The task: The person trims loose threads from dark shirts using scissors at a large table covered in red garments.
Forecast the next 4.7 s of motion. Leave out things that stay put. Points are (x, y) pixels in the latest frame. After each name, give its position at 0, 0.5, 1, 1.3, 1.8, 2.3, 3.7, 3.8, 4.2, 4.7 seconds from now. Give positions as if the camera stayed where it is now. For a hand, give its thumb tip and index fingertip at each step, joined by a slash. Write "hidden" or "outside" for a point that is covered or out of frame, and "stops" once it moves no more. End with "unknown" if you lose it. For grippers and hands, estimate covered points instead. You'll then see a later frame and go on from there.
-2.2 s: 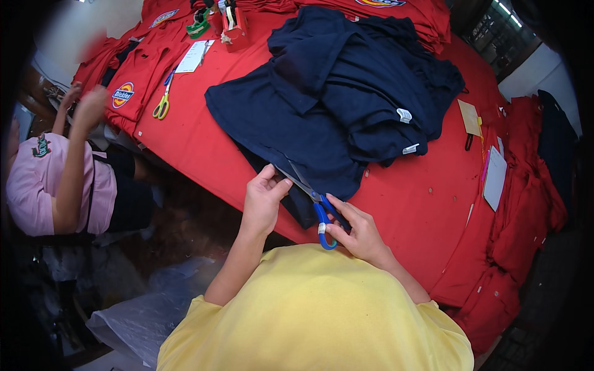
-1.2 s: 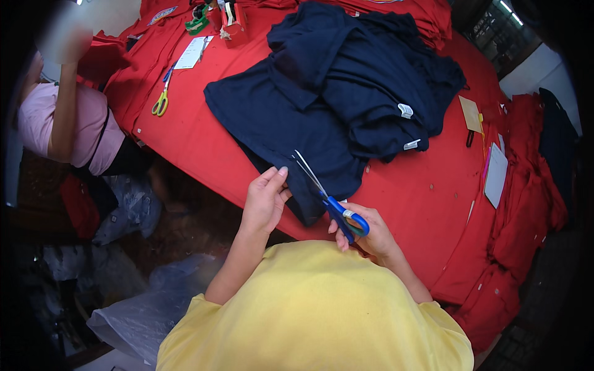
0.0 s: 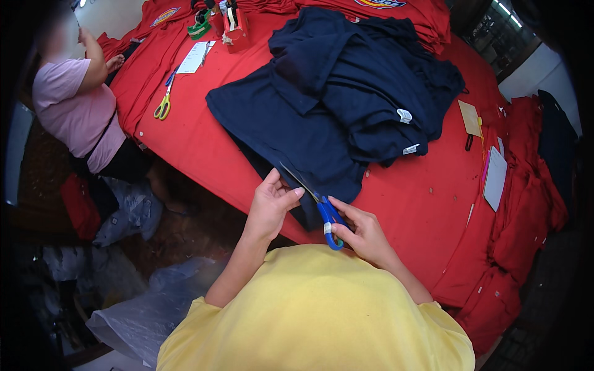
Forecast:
blue-handled scissors: (321, 202) (312, 191) (306, 179) (304, 174) (297, 163) (291, 156) (459, 198) (456, 207) (453, 212) (453, 212)
stack of navy shirts: (334, 108) (334, 105) (334, 106) (333, 105) (334, 104) (335, 104) (336, 106) (335, 106) (335, 106) (344, 98)
left hand: (301, 190)/(299, 168) (293, 181)/(290, 155) (285, 170)/(285, 148) (276, 153)/(277, 137) (272, 145)/(272, 129) (263, 137)/(263, 121) (296, 175)/(298, 161) (297, 187)/(300, 180) (244, 202)/(242, 196) (286, 49)/(277, 49)
right hand: (332, 226)/(332, 199) (324, 213)/(321, 187) (318, 201)/(315, 177) (317, 196)/(312, 175) (310, 184)/(306, 162) (303, 178)/(301, 154) (456, 210)/(461, 203) (456, 216)/(462, 209) (455, 212)/(465, 204) (392, 84)/(417, 74)

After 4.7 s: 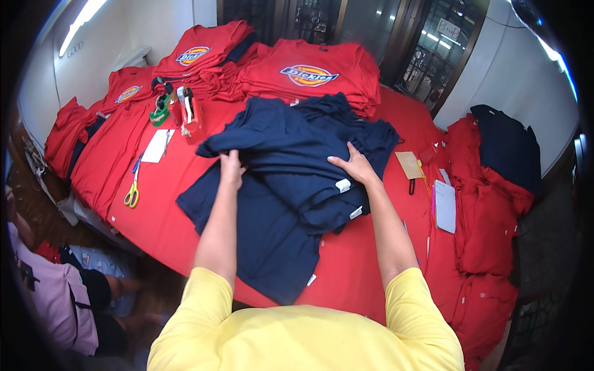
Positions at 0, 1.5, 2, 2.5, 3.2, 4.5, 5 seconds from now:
stack of navy shirts: (290, 181) (285, 183) (287, 193) (292, 184) (286, 192) (286, 192) (288, 181)
left hand: (236, 142)/(227, 141) (257, 178)/(251, 169) (199, 182)/(199, 173) (272, 167)/(264, 156) (195, 236)/(187, 221) (249, 275)/(245, 264) (283, 247)/(289, 244)
right hand: (328, 160)/(351, 143) (244, 293)/(233, 281) (285, 281)/(277, 253) (286, 284)/(285, 256) (359, 217)/(368, 205) (396, 207)/(397, 203) (358, 170)/(339, 171)

